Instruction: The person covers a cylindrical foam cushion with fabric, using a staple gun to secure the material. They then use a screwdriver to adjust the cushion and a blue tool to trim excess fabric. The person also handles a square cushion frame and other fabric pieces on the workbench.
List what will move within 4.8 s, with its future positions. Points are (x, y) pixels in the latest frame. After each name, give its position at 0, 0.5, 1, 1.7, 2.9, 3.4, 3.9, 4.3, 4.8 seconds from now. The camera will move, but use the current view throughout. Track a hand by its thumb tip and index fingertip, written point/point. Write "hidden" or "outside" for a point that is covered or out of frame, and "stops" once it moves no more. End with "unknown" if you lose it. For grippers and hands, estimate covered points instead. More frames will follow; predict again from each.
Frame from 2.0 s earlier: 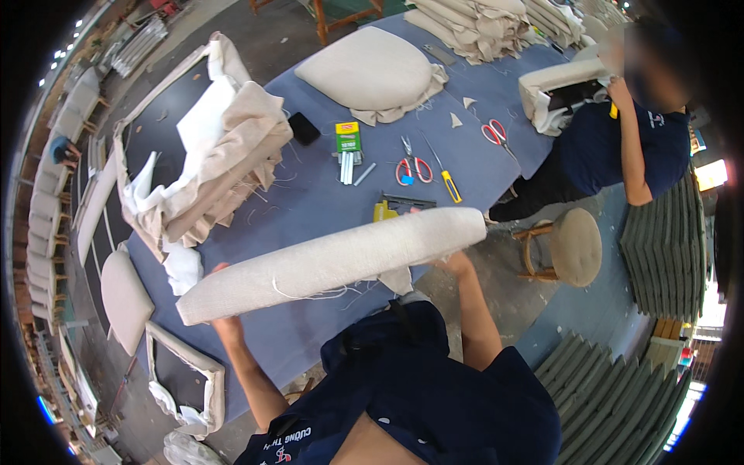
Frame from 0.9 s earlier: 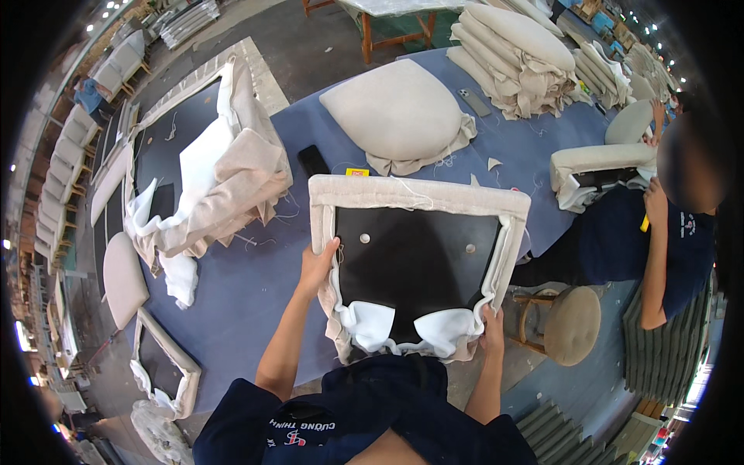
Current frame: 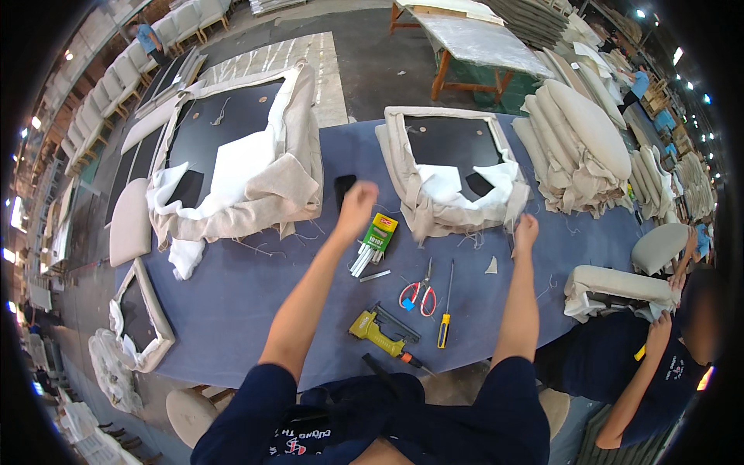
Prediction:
beige upholstered seat cushion with black backing: (230, 149) (230, 149) (230, 149) (221, 156) (196, 355) (217, 379) (218, 364) (179, 366) (150, 384)
yellow-handled screwdriver: (446, 315) (446, 315) (446, 315) (446, 315) (446, 315) (446, 315) (443, 319) (298, 371) (224, 377)
left hand: (374, 191)/(379, 189) (310, 369)/(313, 372) (268, 363)/(273, 361) (152, 159)/(155, 160) (93, 381)/(83, 348) (196, 368)/(185, 342) (202, 346)/(199, 313) (182, 353)/(175, 319) (141, 364)/(128, 330)
right hand: (523, 209)/(524, 210) (368, 347)/(366, 347) (336, 307)/(335, 303) (285, 122)/(305, 121) (226, 368)/(228, 325) (256, 378)/(252, 319) (433, 319)/(443, 314) (290, 383)/(293, 375) (231, 402)/(237, 399)

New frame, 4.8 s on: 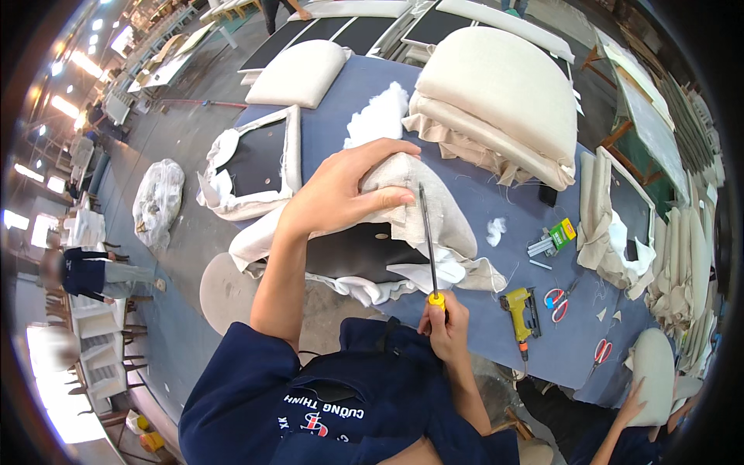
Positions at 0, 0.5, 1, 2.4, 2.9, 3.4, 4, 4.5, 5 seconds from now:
beige upholstered seat cushion with black backing: (372, 232) (358, 233) (354, 235) (296, 251) (294, 258) (331, 243) (412, 253) (456, 282) (433, 265)
yellow-handled screwdriver: (432, 273) (422, 270) (410, 269) (315, 282) (304, 297) (492, 280) (536, 348) (559, 323) (567, 328)
left hand: (409, 202)/(411, 156) (398, 206)/(399, 156) (394, 198)/(389, 155) (278, 215)/(252, 193) (266, 223)/(242, 203) (242, 216)/(231, 196) (399, 213)/(394, 164) (476, 292)/(481, 229) (480, 279)/(487, 211)
right hand: (433, 303)/(428, 302) (429, 300)/(424, 304) (424, 296)/(411, 302) (362, 305)/(352, 313) (345, 298)/(364, 333) (483, 296)/(483, 298) (524, 340)/(520, 345) (529, 319)/(550, 318) (544, 298)/(547, 296)

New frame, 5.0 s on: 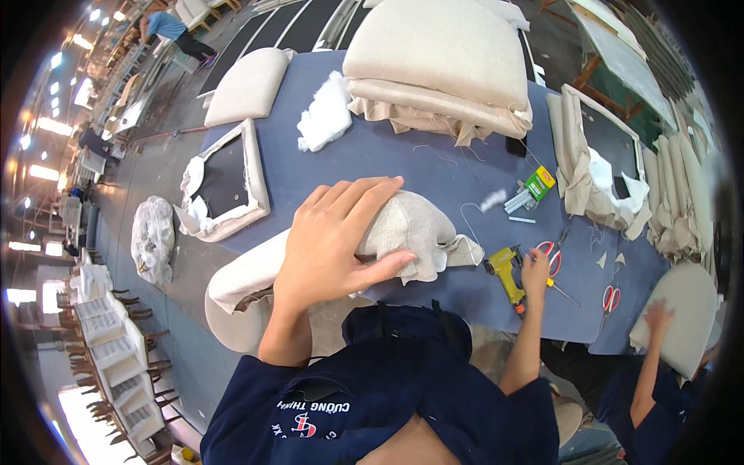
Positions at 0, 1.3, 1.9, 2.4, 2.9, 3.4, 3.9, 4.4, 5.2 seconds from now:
beige upholstered seat cushion with black backing: (360, 250) (441, 292) (433, 287) (435, 297) (433, 301) (435, 303) (394, 305) (425, 279) (463, 282)
small flat blue plastic tool: hidden (530, 250) (483, 352) (433, 369) (429, 368) (421, 358) (417, 348) (377, 338) (475, 274)
left hand: (404, 256)/(393, 184) (436, 348)/(455, 320) (426, 336)/(443, 315) (430, 351)/(432, 331) (434, 338)/(428, 324) (425, 324)/(419, 313) (392, 284)/(397, 252) (352, 297)/(331, 256) (457, 266)/(456, 227)
right hand: (528, 252)/(531, 249) (530, 247)/(540, 248) (485, 352)/(480, 343) (432, 366)/(434, 358) (425, 363)/(432, 357) (417, 356)/(425, 351) (413, 345)/(416, 336) (379, 338)/(371, 333) (480, 268)/(469, 272)

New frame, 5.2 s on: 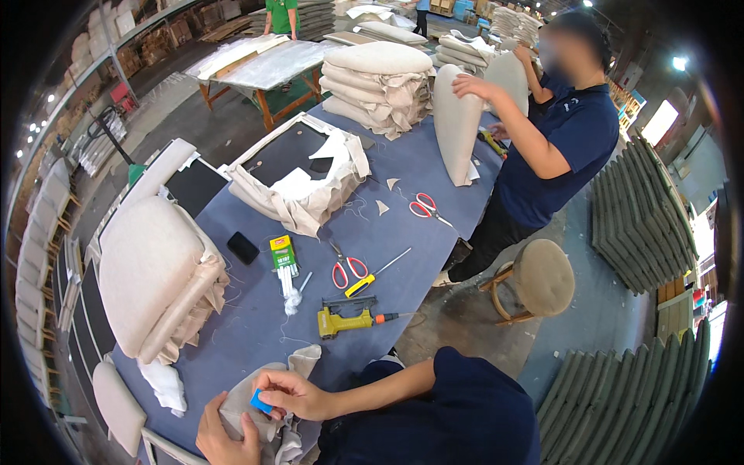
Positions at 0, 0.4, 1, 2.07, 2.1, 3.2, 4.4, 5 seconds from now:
beige upholstered seat cushion with black backing: (265, 413) (250, 422) (249, 452) (242, 455) (242, 455) outside outside (205, 457)
small flat blue plastic tool: (263, 401) (282, 388) (282, 404) (276, 404) (275, 404) (198, 429) (186, 451) (241, 385)
left hand: (246, 415)/(221, 398) (265, 412)/(232, 390) (289, 423)/(249, 402) (292, 422)/(253, 403) (292, 422)/(253, 403) outside/(197, 458) outside/(209, 464) (257, 449)/(222, 426)
right hand: (261, 395)/(264, 401) (285, 384)/(281, 385) (285, 404)/(277, 393) (281, 400)/(263, 394) (281, 401)/(263, 395) (212, 437)/(206, 445) outside (244, 387)/(226, 378)

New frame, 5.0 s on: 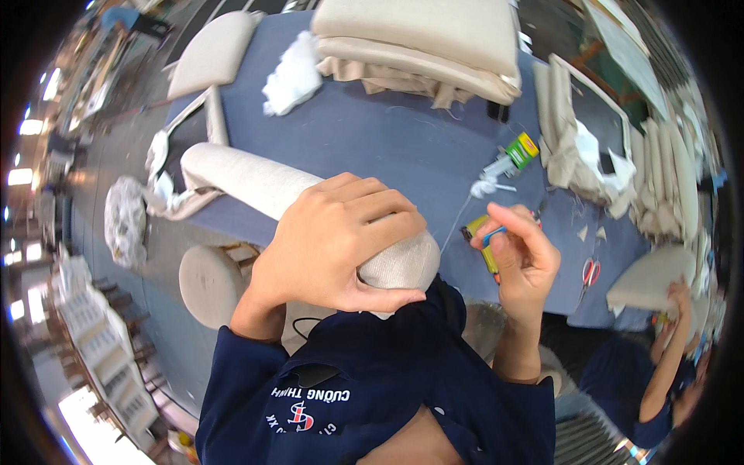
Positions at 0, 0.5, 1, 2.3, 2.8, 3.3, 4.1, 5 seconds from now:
beige upholstered seat cushion with black backing: (320, 215) (360, 227) (358, 234) (355, 269) (347, 250) (344, 225) (332, 209) (331, 228)
small flat blue plastic tool: (493, 236) (477, 293) (477, 303) (459, 352) (502, 311) (483, 291) (449, 256) (508, 261)
left hand: (406, 289)/(410, 227) (437, 294)/(456, 244) (439, 301)/(457, 251) (422, 358)/(442, 307) (435, 316)/(450, 258) (421, 251)/(407, 198) (433, 242)/(429, 189) (422, 265)/(428, 205)
right hand: (493, 241)/(488, 209) (480, 291)/(486, 276) (478, 296)/(484, 284) (452, 345)/(467, 336) (507, 307)/(509, 299) (387, 272)/(417, 266) (401, 264)/(410, 255) (511, 262)/(510, 239)

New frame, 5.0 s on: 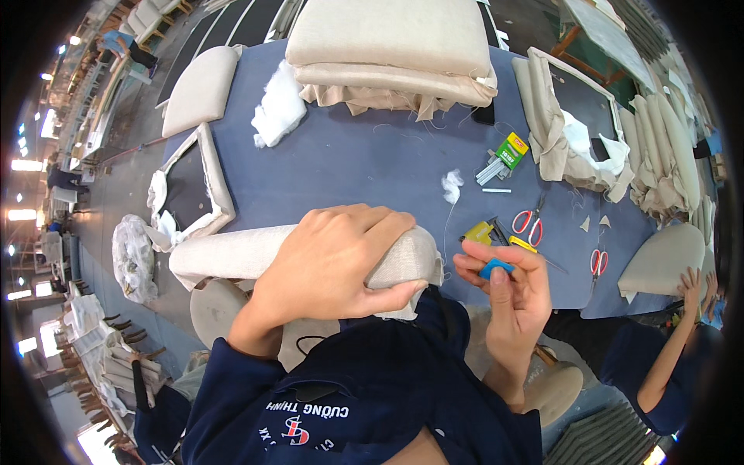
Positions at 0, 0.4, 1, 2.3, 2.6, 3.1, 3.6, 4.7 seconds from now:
beige upholstered seat cushion with black backing: (312, 258) (308, 263) (314, 278) hidden (317, 279) (316, 279) (316, 280) (302, 264)
small flat blue plastic tool: (495, 269) (478, 275) (452, 308) (458, 308) (457, 309) (457, 310) (457, 312) hidden
left hand: (405, 284)/(405, 223) (401, 290)/(402, 228) (409, 322)/(416, 262) unknown
right hand: (499, 269)/(494, 246) (481, 278)/(483, 251) (453, 309)/(468, 290) (456, 302)/(471, 290) (454, 302)/(469, 290) (453, 304)/(470, 290) (467, 304)/(481, 289) (383, 312)/(400, 303)

